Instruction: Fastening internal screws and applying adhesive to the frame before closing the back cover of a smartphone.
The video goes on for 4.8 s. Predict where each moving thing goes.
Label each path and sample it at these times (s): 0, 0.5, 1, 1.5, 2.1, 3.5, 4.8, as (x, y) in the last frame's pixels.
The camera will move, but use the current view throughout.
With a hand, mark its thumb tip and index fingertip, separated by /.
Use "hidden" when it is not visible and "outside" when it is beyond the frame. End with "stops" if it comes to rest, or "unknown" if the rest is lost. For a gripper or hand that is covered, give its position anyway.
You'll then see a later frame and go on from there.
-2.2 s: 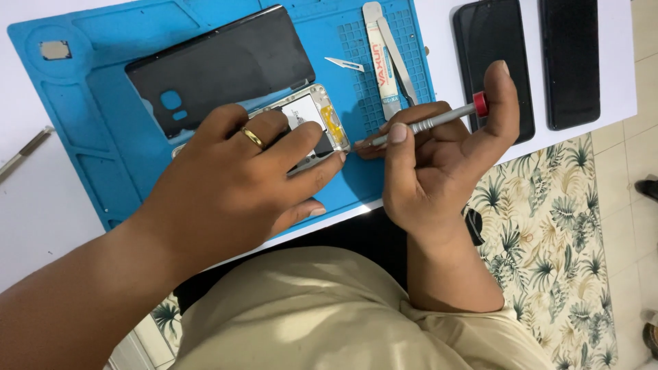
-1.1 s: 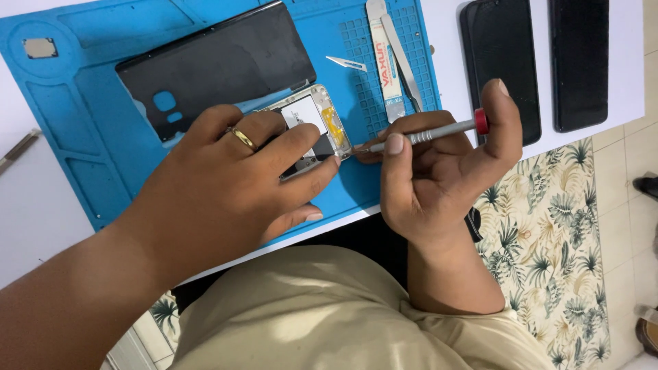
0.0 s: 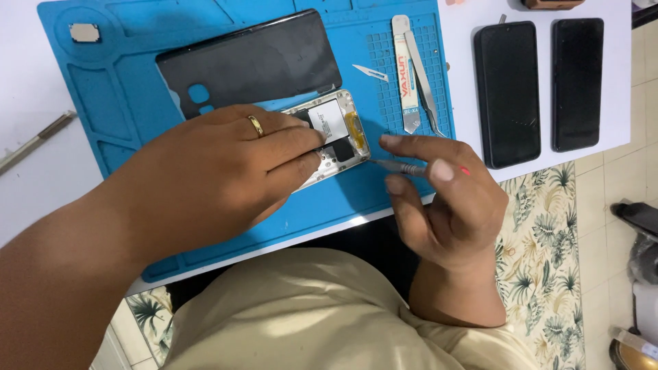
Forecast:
silver screwdriver with red cap: (415, 170) (414, 172) (417, 171) (429, 163) (421, 169) (382, 83) (382, 83)
yellow and white glue tube: hidden hidden hidden hidden hidden outside (326, 55)
left hand: (295, 171)/(316, 153) (222, 71)/(215, 57) (204, 65)/(182, 78) (208, 67)/(203, 65) (201, 65)/(193, 68) (214, 78)/(199, 73) (216, 99)/(232, 42)
right hand: (397, 180)/(438, 165) (388, 174)/(436, 162) (404, 164)/(446, 161) (418, 176)/(460, 143) (409, 174)/(433, 157) outside (360, 80)/(368, 44)

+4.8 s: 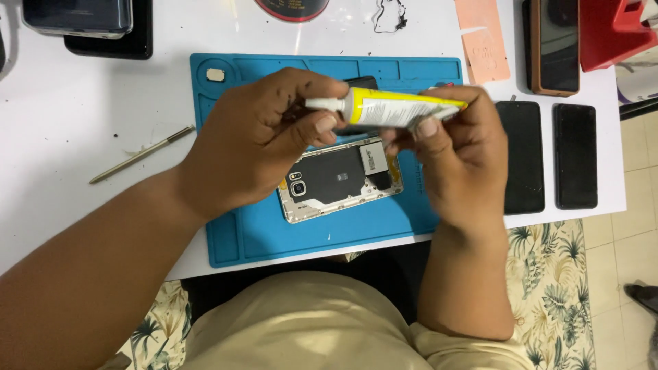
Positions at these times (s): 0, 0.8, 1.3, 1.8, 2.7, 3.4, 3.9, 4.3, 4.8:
yellow and white glue tube: (396, 109) (395, 169) (331, 163) (331, 165) (334, 174) (340, 194) (344, 210) (348, 218) (364, 217)
small white glue cap: (321, 104) (278, 76) (266, 68) (262, 63) (262, 68) (265, 69) stops
left hand: (329, 127)/(339, 94) (295, 78)/(290, 80) (285, 69)/(282, 66) (279, 61)/(269, 71) (280, 65)/(268, 79) (286, 69)/(272, 85) (289, 73)/(271, 96) (290, 72)/(267, 97) (285, 73)/(275, 91)
right hand: (420, 126)/(424, 105) (404, 182)/(419, 148) (339, 159)/(350, 150) (340, 159)/(348, 152) (343, 168)/(352, 159) (348, 191)/(356, 179) (353, 208)/(362, 193) (356, 218)/(365, 204) (372, 216)/(380, 203)

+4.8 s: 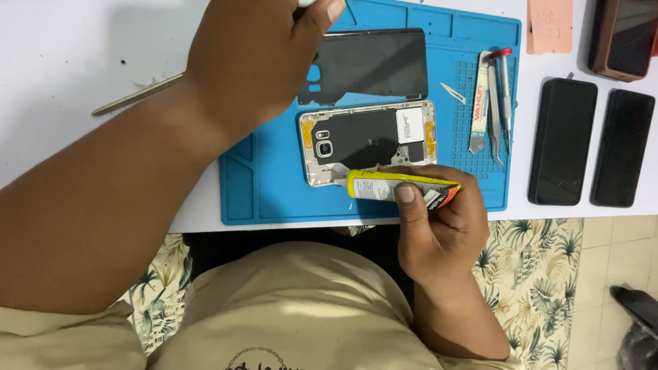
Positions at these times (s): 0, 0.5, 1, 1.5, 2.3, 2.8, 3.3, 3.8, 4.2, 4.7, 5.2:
yellow and white glue tube: (397, 188) (413, 190) (437, 188) (458, 186) (480, 186) (495, 187) (505, 186) (510, 179) (508, 165) (504, 147) (503, 127)
left hand: (330, 4)/(313, 27) (330, 5)/(310, 28) (328, 9)/(303, 24) (325, 9)/(299, 11) (321, 11)/(269, 42) (323, 9)/(288, 34) (327, 8)/(307, 7) (327, 12)/(310, 6) (328, 14)/(312, 7) (330, 17)/(319, 10) (333, 18)/(322, 11)
right hand: (408, 188)/(417, 174) (425, 191)/(434, 178) (450, 187)/(455, 178) (473, 184)/(476, 176) (496, 186)/(501, 180) (511, 186)/(512, 181) (522, 186)/(522, 181) (528, 178)/(527, 175) (528, 161)/(527, 161) (525, 142)/(523, 142) (523, 121)/(524, 121)

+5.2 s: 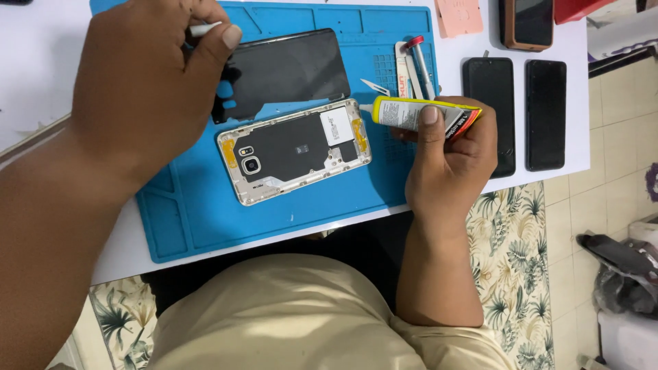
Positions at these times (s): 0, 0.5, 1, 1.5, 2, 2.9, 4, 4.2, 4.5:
yellow and white glue tube: (421, 116) (413, 110) (407, 110) (394, 112) (376, 113) (336, 119) (273, 134) (271, 140) (277, 157)
right hand: (435, 108)/(440, 107) (425, 102)/(434, 103) (418, 102)/(426, 102) (403, 104)/(412, 103) (387, 107)/(396, 102) (346, 114)/(355, 105) (281, 127)/(292, 116) (281, 134)/(291, 121) (287, 151)/(298, 137)

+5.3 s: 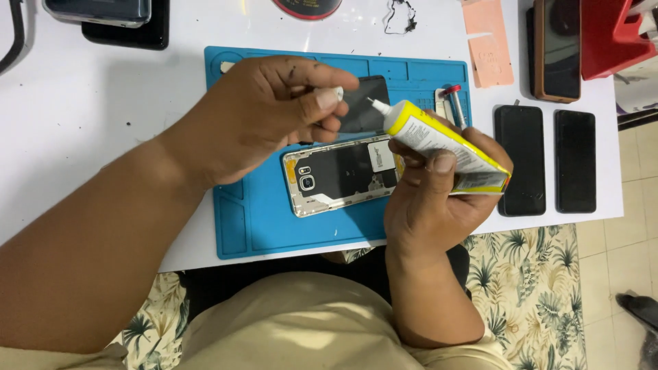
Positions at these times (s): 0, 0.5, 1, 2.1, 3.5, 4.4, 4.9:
yellow and white glue tube: (440, 147) (438, 156) (437, 156) (437, 156) (418, 154) (419, 145) (418, 144)
small white glue cap: (335, 95) (334, 119) (332, 122) (333, 122) (357, 143) (351, 136) (358, 135)
left hand: (333, 101)/(353, 87) (348, 128)/(366, 132) (350, 132)/(367, 132) (351, 134)/(367, 134) (344, 148)/(357, 141) (353, 140)/(349, 140) (353, 134)/(345, 151)
right hand: (446, 157)/(472, 136) (452, 161)/(480, 141) (449, 161)/(479, 143) (446, 161)/(481, 146) (424, 159)/(446, 145) (423, 142)/(433, 128) (422, 143)/(434, 129)

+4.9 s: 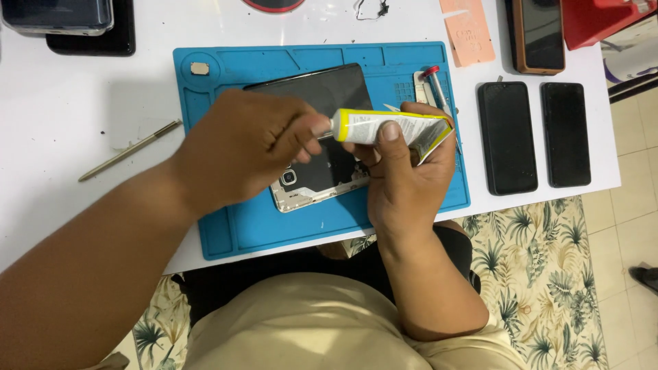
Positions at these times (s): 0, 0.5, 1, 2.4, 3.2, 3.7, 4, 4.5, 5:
yellow and white glue tube: (387, 128) (393, 126) (392, 125) (410, 32) (411, 24) stops
small white glue cap: (325, 125) (325, 117) (324, 123) (359, 23) (360, 15) (360, 15) hidden hidden hidden
black phone back cover: (314, 88) (314, 88) (314, 88) (306, 93) (317, 83) (333, 91) (335, 45) (375, 35) (325, 40)
left hand: (320, 124)/(319, 143) (320, 124)/(320, 111) (325, 140)/(329, 98) (282, 117)/(269, 76) (282, 67)/(289, 55) (304, 80)/(284, 18) (327, 101)/(321, 105) (208, 45)/outside (298, 54)/(279, 45)
right hand: (394, 128)/(408, 113) (397, 125)/(410, 110) (395, 122)/(398, 110) (429, 36)/(475, 3) (451, 30)/(444, 13) (408, 73)/(377, 66) (415, 51)/(377, 32) (447, 31)/(408, 24) (355, 87)/(381, 11)

